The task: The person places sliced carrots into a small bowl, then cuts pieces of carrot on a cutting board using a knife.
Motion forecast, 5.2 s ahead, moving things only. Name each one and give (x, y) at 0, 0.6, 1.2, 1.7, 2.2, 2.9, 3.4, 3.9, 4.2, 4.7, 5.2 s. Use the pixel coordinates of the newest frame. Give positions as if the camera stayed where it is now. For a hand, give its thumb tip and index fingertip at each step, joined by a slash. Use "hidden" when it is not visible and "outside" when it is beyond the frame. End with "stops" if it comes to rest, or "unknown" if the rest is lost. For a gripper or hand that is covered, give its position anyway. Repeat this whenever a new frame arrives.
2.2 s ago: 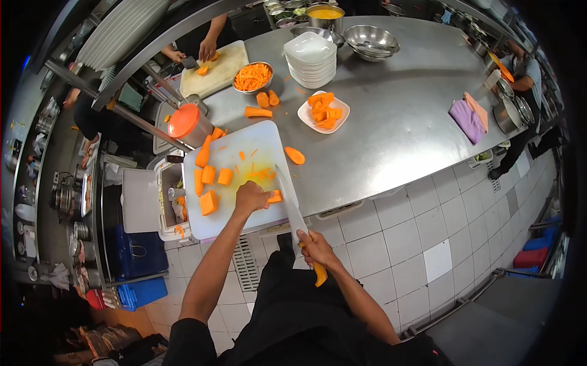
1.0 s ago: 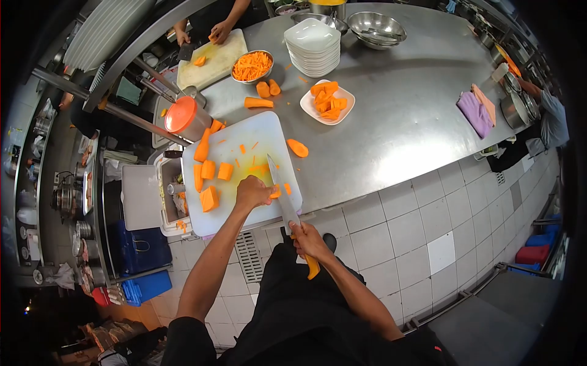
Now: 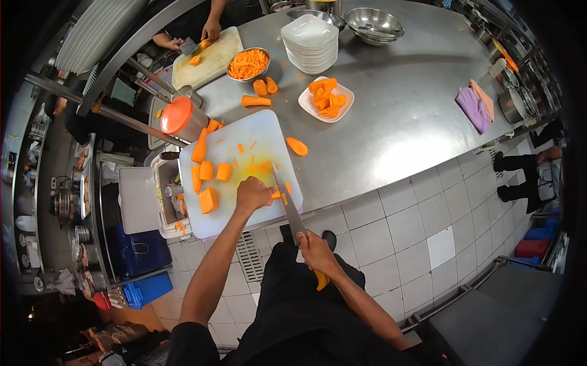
large knife with yellow handle: (296, 226) (299, 225) (300, 226) (298, 223) (297, 224) (297, 226) (302, 228) (297, 224) (304, 220) (297, 196) (311, 201)
left hand: (275, 188)/(267, 200) (276, 188)/(267, 201) (275, 189)/(267, 201) (275, 189)/(266, 200) (275, 189)/(267, 202) (275, 188)/(266, 201) (275, 188)/(267, 200) (275, 188)/(267, 201) (276, 188)/(265, 202) (248, 159)/(228, 148) (261, 169)/(246, 152)
right hand: (299, 233)/(304, 246) (301, 232)/(305, 245) (302, 235)/(307, 249) (301, 229)/(304, 243) (299, 231)/(303, 245) (300, 233)/(304, 246) (304, 234)/(308, 249) (299, 232)/(303, 244) (306, 228)/(307, 240) (298, 202)/(304, 210) (311, 210)/(316, 220)

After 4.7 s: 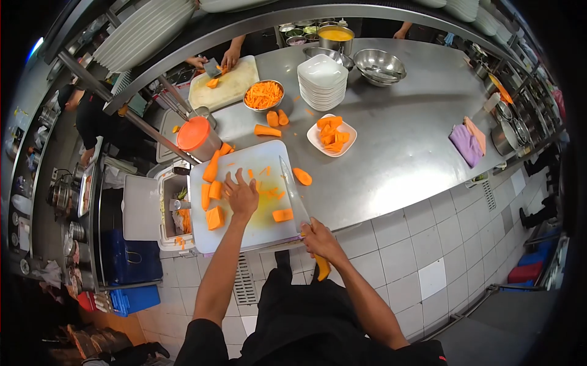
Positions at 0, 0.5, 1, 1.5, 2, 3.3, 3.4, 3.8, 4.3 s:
large knife with yellow handle: (302, 220) (314, 225) (332, 244) (332, 248) (333, 249) (301, 251) (300, 250) (298, 248) (293, 237)
left hand: (257, 184)/(240, 171) (270, 194)/(258, 176) (276, 217)/(274, 207) (275, 225)/(272, 214) (274, 230)/(264, 209) (278, 214)/(271, 226) stops
right hand: (303, 225)/(307, 233) (313, 232)/(317, 242) (332, 253)/(336, 259) (332, 258)/(336, 264) (333, 260)/(337, 266) (303, 257)/(306, 267) (303, 256)/(306, 266) (300, 253)/(305, 265) (295, 242)/(300, 255)

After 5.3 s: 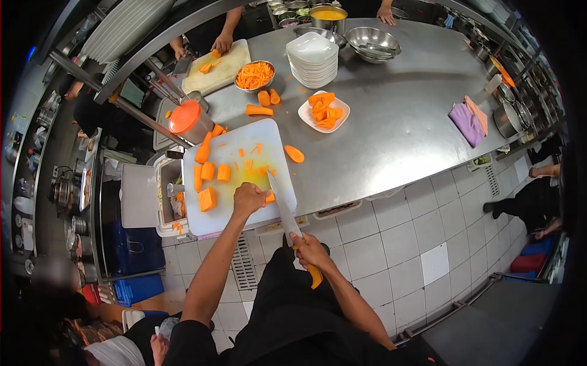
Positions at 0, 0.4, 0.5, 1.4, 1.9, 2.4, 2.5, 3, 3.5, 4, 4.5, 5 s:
large knife with yellow handle: (291, 228) (290, 227) (290, 225) (284, 221) (292, 228) (290, 230) (290, 230) (284, 225) (292, 233) (289, 226) (290, 226) (283, 200)
left hand: (269, 193)/(261, 203) (269, 193)/(261, 201) (269, 193)/(262, 201) (270, 193)/(261, 201) (268, 192)/(262, 201) (268, 192)/(262, 202) (269, 192)/(263, 202) (269, 192)/(261, 201) (269, 193)/(262, 202) (269, 192)/(261, 201) (269, 192)/(261, 200) (250, 163)/(231, 152)
right hand: (292, 234)/(295, 246) (291, 233)/(294, 245) (291, 231)/(294, 244) (283, 222)/(285, 235) (293, 234)/(297, 246) (292, 237)/(297, 250) (291, 237)/(296, 251) (285, 231)/(290, 245) (293, 240)/(297, 254) (290, 233)/(294, 246) (292, 233)/(295, 244) (284, 204)/(287, 214)

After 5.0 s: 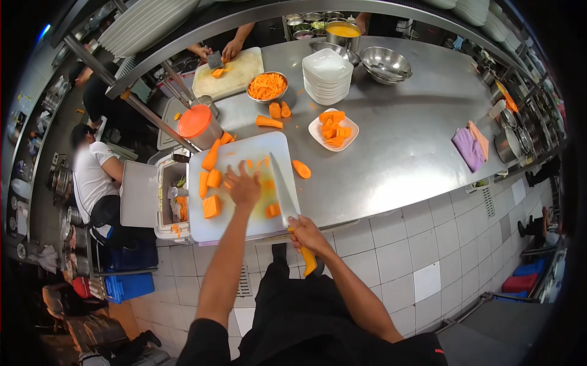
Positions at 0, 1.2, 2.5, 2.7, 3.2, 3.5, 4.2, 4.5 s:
large knife with yellow handle: (290, 215) (294, 239) (290, 236) (293, 237) (297, 239) (297, 239) (290, 231) (292, 231)
left hand: (258, 175)/(240, 162) (274, 206)/(267, 213) stops
right hand: (290, 218)/(292, 228) (294, 246)/(297, 256) (291, 242)/(295, 251) (295, 241)/(298, 251) (299, 246)/(300, 257) (298, 245)/(301, 257) (291, 237)/(294, 249) (293, 237)/(293, 248)

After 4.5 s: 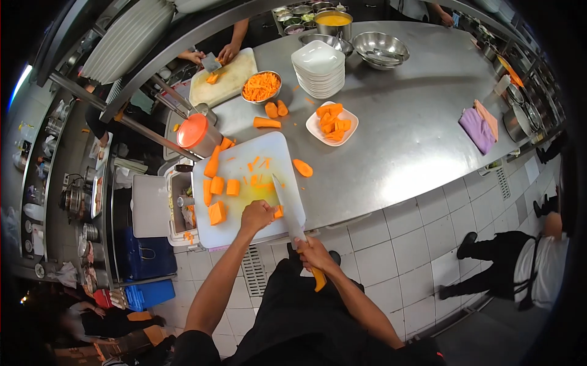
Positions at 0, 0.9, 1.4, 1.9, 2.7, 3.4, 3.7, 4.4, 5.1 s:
large knife with yellow handle: (295, 232) (321, 226) (328, 230) (326, 228) (303, 236) (330, 223) (307, 225) (284, 213) (319, 227)
notched carrot wedge: (277, 212) (285, 212) (280, 212) (259, 203) hidden hidden hidden hidden hidden
plain carrot wedge: (219, 212) (219, 212) (219, 212) (219, 212) (219, 212) hidden hidden hidden (256, 202)
left hand: (276, 208)/(270, 214) (289, 221)/(289, 217) (269, 207)/(264, 188) (256, 211)/(255, 198) (294, 133)/(287, 119) (163, 160)/(168, 162) (69, 184)/(73, 198) (124, 188)/(133, 194) (256, 205)/(248, 194)
right hand: (297, 239)/(298, 249) (321, 233)/(323, 244) (327, 239)/(331, 248) (325, 238)/(329, 246) (301, 250)/(308, 255) (324, 232)/(325, 243) (305, 231)/(305, 240) (281, 220)/(288, 231) (318, 238)/(322, 248)

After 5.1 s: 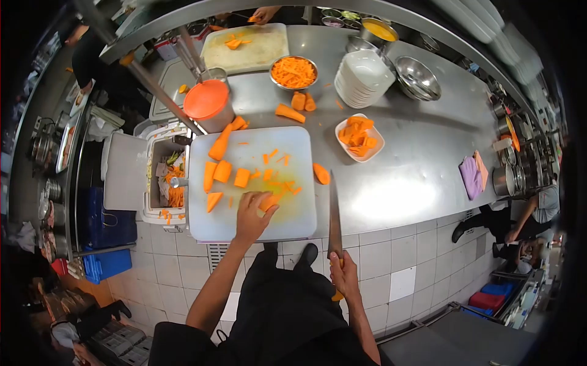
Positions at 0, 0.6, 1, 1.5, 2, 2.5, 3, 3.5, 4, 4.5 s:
large knife with yellow handle: (336, 242) (342, 255) (331, 255) (316, 255) (332, 259) (329, 257) (331, 257) (333, 256) (332, 250) (331, 247)
plain carrot wedge: (269, 201) (284, 201) (285, 224) (274, 201) (300, 206) stops
left hand: (275, 208)/(268, 194) (278, 214)/(281, 202) (284, 236)/(282, 222) (273, 218)/(268, 213) (298, 212)/(301, 208) (317, 207)/(294, 206) (320, 207)/(299, 219) (320, 207)/(297, 214) (320, 207)/(298, 214) (327, 211)/(296, 214)
right hand: (334, 253)/(334, 262) (346, 266)/(345, 273) (333, 268)/(335, 274) (316, 267)/(315, 275) (330, 270)/(325, 278) (331, 265)/(322, 272) (334, 266)/(325, 271) (337, 265)/(329, 272) (336, 258)/(326, 264) (335, 258)/(327, 265)

